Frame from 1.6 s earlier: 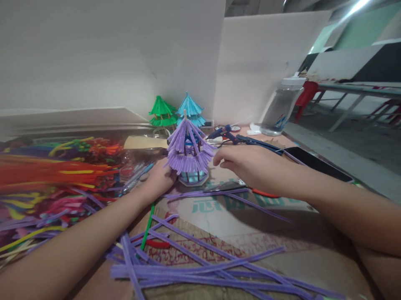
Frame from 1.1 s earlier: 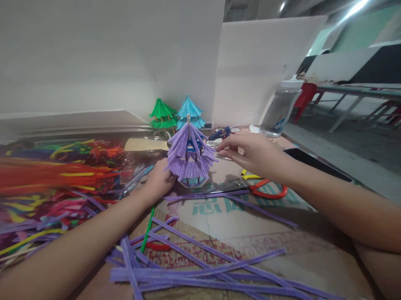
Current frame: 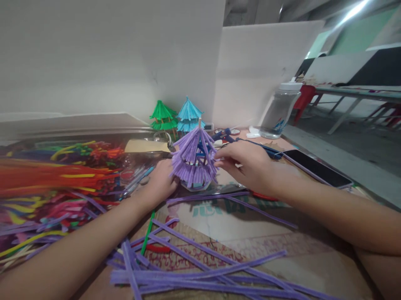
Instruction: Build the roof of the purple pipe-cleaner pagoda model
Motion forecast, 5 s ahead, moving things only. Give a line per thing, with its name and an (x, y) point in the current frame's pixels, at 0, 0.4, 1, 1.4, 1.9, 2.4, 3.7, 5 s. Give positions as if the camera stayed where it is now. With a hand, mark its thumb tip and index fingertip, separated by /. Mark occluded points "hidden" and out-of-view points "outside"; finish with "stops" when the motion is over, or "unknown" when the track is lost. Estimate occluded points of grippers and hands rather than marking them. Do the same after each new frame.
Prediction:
right hand: (216, 162)/(214, 160) (222, 159)/(211, 152) (227, 142)/(227, 147) (208, 148)/(218, 148) (217, 134)/(223, 145) (222, 133)/(222, 146) (222, 139)/(219, 144) (217, 153)/(214, 148)

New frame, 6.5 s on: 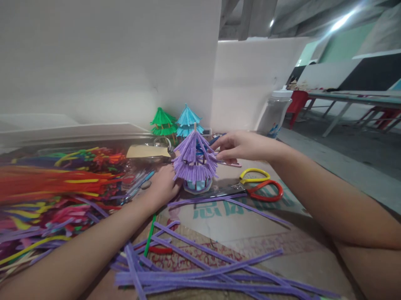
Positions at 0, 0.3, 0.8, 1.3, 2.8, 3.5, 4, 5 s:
right hand: (216, 159)/(210, 156) (212, 160)/(216, 161) (214, 154)/(218, 156) (219, 158)/(215, 159) (217, 156)/(217, 162) (209, 161)/(210, 162) (215, 161)/(219, 163) (224, 163)/(228, 160)

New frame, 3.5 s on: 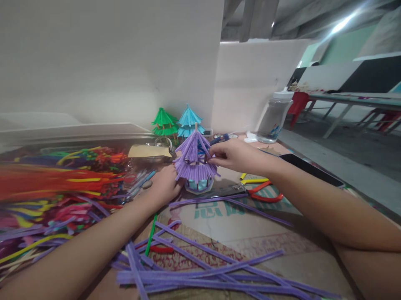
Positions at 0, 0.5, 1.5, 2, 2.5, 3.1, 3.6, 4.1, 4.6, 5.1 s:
right hand: (210, 161)/(211, 163) (216, 161)/(221, 164) (225, 163)/(229, 160) (216, 169)/(222, 172) (222, 136)/(225, 146) (221, 128)/(226, 138) (216, 147)/(217, 152) (216, 133)/(217, 141) (203, 155)/(207, 149) (207, 150)/(203, 147)

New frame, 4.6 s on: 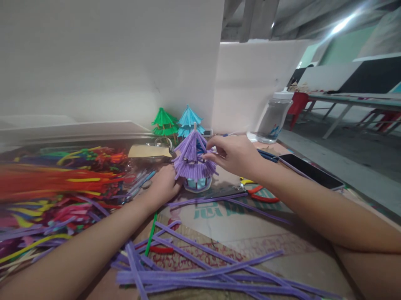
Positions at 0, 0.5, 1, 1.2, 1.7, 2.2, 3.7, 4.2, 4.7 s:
right hand: (203, 155)/(207, 149) (207, 150)/(203, 147) (211, 145)/(203, 144) (207, 154)/(199, 145) (202, 153)/(207, 153) (207, 147)/(210, 151) (201, 167)/(194, 155) (204, 167)/(201, 167) (206, 161)/(204, 163)

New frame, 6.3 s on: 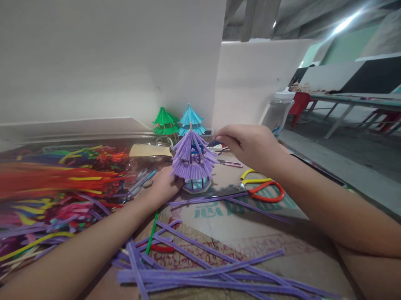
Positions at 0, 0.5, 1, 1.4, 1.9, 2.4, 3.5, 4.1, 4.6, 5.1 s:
left hand: (180, 178)/(183, 176) (182, 179)/(185, 177) (179, 177)/(184, 173) (178, 175)/(182, 174) (180, 181)/(182, 175) (181, 179)/(181, 177) (188, 179)/(186, 179) stops
right hand: (219, 138)/(216, 140) (209, 152)/(207, 148) (222, 130)/(222, 140) (238, 179)/(232, 183) (232, 185)/(226, 189) (237, 176)/(225, 171) (232, 176)/(227, 173) (234, 177)/(226, 173) (232, 179)/(227, 179) (231, 181)/(235, 181)

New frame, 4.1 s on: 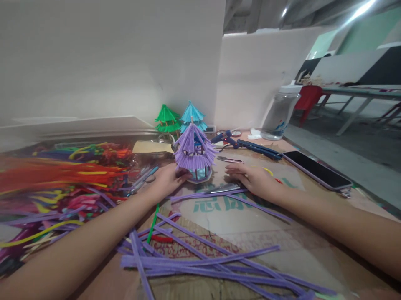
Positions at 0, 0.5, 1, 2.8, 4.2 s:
long bent purple pipe cleaner: (231, 196) (231, 196) (231, 196) (234, 140) (274, 185)
straight purple pipe cleaner: (209, 195) (209, 195) (209, 195) (231, 186) (188, 195)
left hand: (189, 175)/(187, 174) (189, 175)/(187, 175) (189, 175)/(187, 174) (151, 144)/(149, 148) (166, 154)/(162, 156)
right hand: (234, 173)/(226, 169) (232, 176)/(227, 175) (231, 177)/(235, 178) (232, 174)/(228, 178) (201, 216)/(189, 208)

